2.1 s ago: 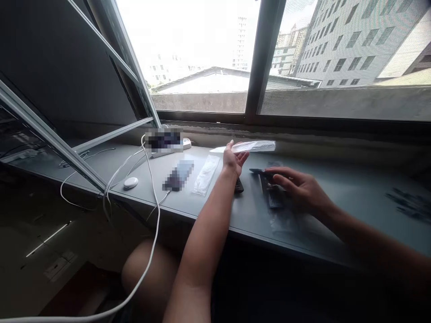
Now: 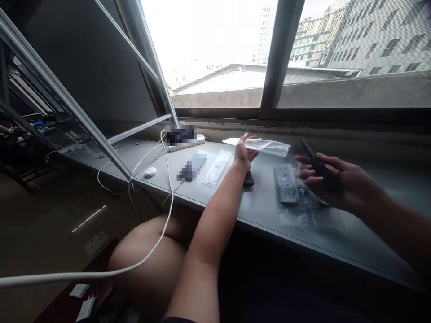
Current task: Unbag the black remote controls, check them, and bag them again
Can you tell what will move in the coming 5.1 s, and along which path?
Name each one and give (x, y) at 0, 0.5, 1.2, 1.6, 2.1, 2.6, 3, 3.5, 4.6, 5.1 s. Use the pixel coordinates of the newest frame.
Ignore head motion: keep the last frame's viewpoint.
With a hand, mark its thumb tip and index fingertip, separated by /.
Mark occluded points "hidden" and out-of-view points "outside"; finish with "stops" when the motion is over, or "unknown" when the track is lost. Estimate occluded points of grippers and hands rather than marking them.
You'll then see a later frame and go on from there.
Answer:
black remote control: (318, 163) (324, 165) (318, 168) (316, 165) (315, 162) (311, 166) (309, 163) (312, 167) (319, 154) (314, 157)
left hand: (248, 133)/(255, 136) (252, 138)/(254, 135) (251, 137)/(254, 136) (251, 135)/(254, 134) (248, 135)/(252, 134) (247, 134)/(252, 133) (246, 133)/(248, 132) stops

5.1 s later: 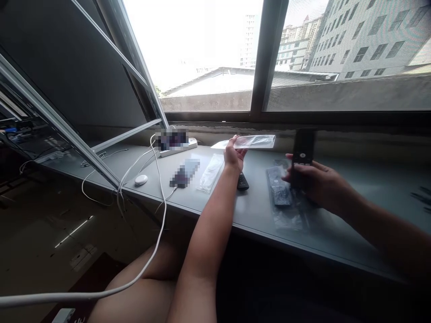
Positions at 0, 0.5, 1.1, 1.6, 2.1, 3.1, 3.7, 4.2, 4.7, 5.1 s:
black remote control: (303, 159) (303, 162) (304, 164) (299, 161) (300, 170) (289, 171) (288, 173) (279, 163) (274, 156) (278, 153)
clear plastic bag: (246, 142) (247, 143) (246, 143) (246, 143) (244, 146) (232, 147) (255, 149) (251, 142) (257, 140) (263, 138)
left hand: (236, 137)/(239, 135) (235, 137)/(239, 135) (235, 137)/(239, 135) (235, 136)/(239, 135) (232, 136)/(239, 135) (219, 139)/(224, 138) (254, 135)/(255, 134) (265, 140)/(263, 137) (274, 143)/(276, 141) (273, 143)/(275, 146)
right hand: (294, 168)/(290, 158) (304, 159)/(289, 157) (302, 160)/(287, 159) (292, 168)/(293, 161) (288, 173)/(293, 167) (288, 171)/(283, 166) (288, 170)/(282, 162) (287, 170)/(282, 168) (285, 171)/(279, 176) (288, 168)/(282, 172)

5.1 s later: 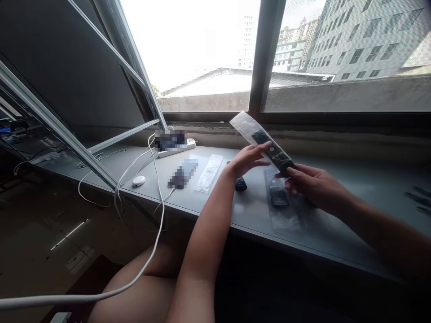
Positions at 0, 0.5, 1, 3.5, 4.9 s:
clear plastic bag: (260, 139) (262, 145) (263, 144) (275, 157) (271, 158)
left hand: (270, 144)/(272, 147) (262, 138)/(266, 139) (264, 139)/(268, 142) (269, 144)/(273, 145) (258, 141)/(263, 144)
right hand: (285, 169)/(279, 173) (281, 172)/(277, 167) (283, 170)/(276, 164) unknown

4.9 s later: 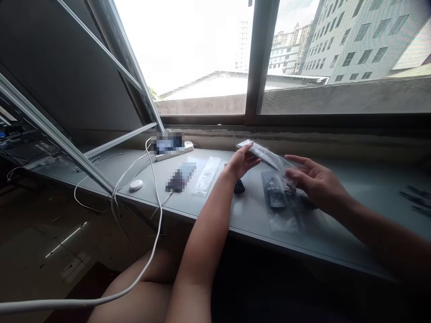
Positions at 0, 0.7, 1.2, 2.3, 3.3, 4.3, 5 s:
black remote control: (265, 157) (266, 164) (270, 165) (265, 148) (255, 159) (276, 166) (286, 163)
clear plastic bag: (269, 160) (270, 167) (272, 167) (269, 152) (261, 164) (280, 172) (295, 172)
left hand: (256, 143)/(260, 147) (253, 147)/(253, 148) (259, 145)/(258, 148) (260, 146)/(258, 143) (255, 144)/(259, 143) (271, 151)/(268, 150) (275, 147)/(277, 139)
right hand: (284, 170)/(283, 158) (282, 172)/(271, 168) (282, 177)/(271, 185) (286, 165)/(287, 175) (297, 158)/(295, 164) (279, 170)/(281, 168) (291, 165)/(283, 178)

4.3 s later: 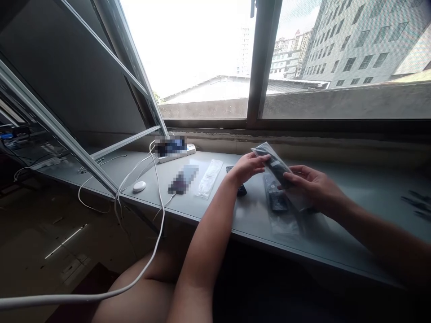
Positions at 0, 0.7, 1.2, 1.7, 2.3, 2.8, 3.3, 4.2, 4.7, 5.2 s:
black remote control: (277, 170) (289, 166) (286, 174) (279, 187) (263, 189) stops
clear plastic bag: (281, 175) (296, 175) (290, 180) (281, 188) (264, 193) stops
clear plastic bag: (209, 179) (209, 179) (209, 179) (209, 179) (209, 179) (209, 179) (209, 179) (209, 179) (208, 177) (255, 154)
left hand: (272, 155)/(269, 154) (276, 151)/(278, 143) (271, 151)/(268, 149) (268, 159)/(266, 157) (263, 167)/(265, 166) (263, 171)/(260, 167) (262, 171)/(260, 168) (242, 168)/(238, 167) (243, 165)/(235, 167) (257, 156)/(258, 149)
right hand: (281, 173)/(283, 172) (293, 169)/(285, 181) (283, 173)/(281, 174) (277, 183)/(270, 180) (270, 200)/(261, 190) (270, 205)/(257, 189) (269, 212)/(256, 195) (268, 207)/(256, 196) (268, 207)/(256, 195) (271, 197)/(267, 170)

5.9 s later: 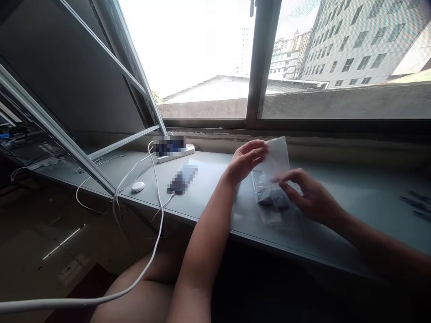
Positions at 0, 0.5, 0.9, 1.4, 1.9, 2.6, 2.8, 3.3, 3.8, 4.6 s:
clear plastic bag: (275, 160) (257, 160) (259, 164) (265, 164) (267, 164) (253, 153) (255, 153) (259, 161) (261, 163) (263, 159)
left hand: (264, 146)/(265, 141) (234, 141)/(228, 133) (248, 140)/(243, 137) (270, 152)/(264, 153) (277, 162)/(278, 166) (263, 150)/(261, 153) (272, 156)/(270, 157) (276, 156)/(271, 161) (274, 156)/(273, 161) (251, 149)/(261, 150)
right hand: (279, 186)/(280, 183) (278, 189)/(277, 172) (280, 186)/(277, 180) (286, 183)/(283, 179) (288, 180)/(288, 177) (283, 181)/(277, 167) (282, 182)/(275, 167) (280, 185)/(272, 169) (278, 187)/(271, 175) (279, 186)/(271, 172)

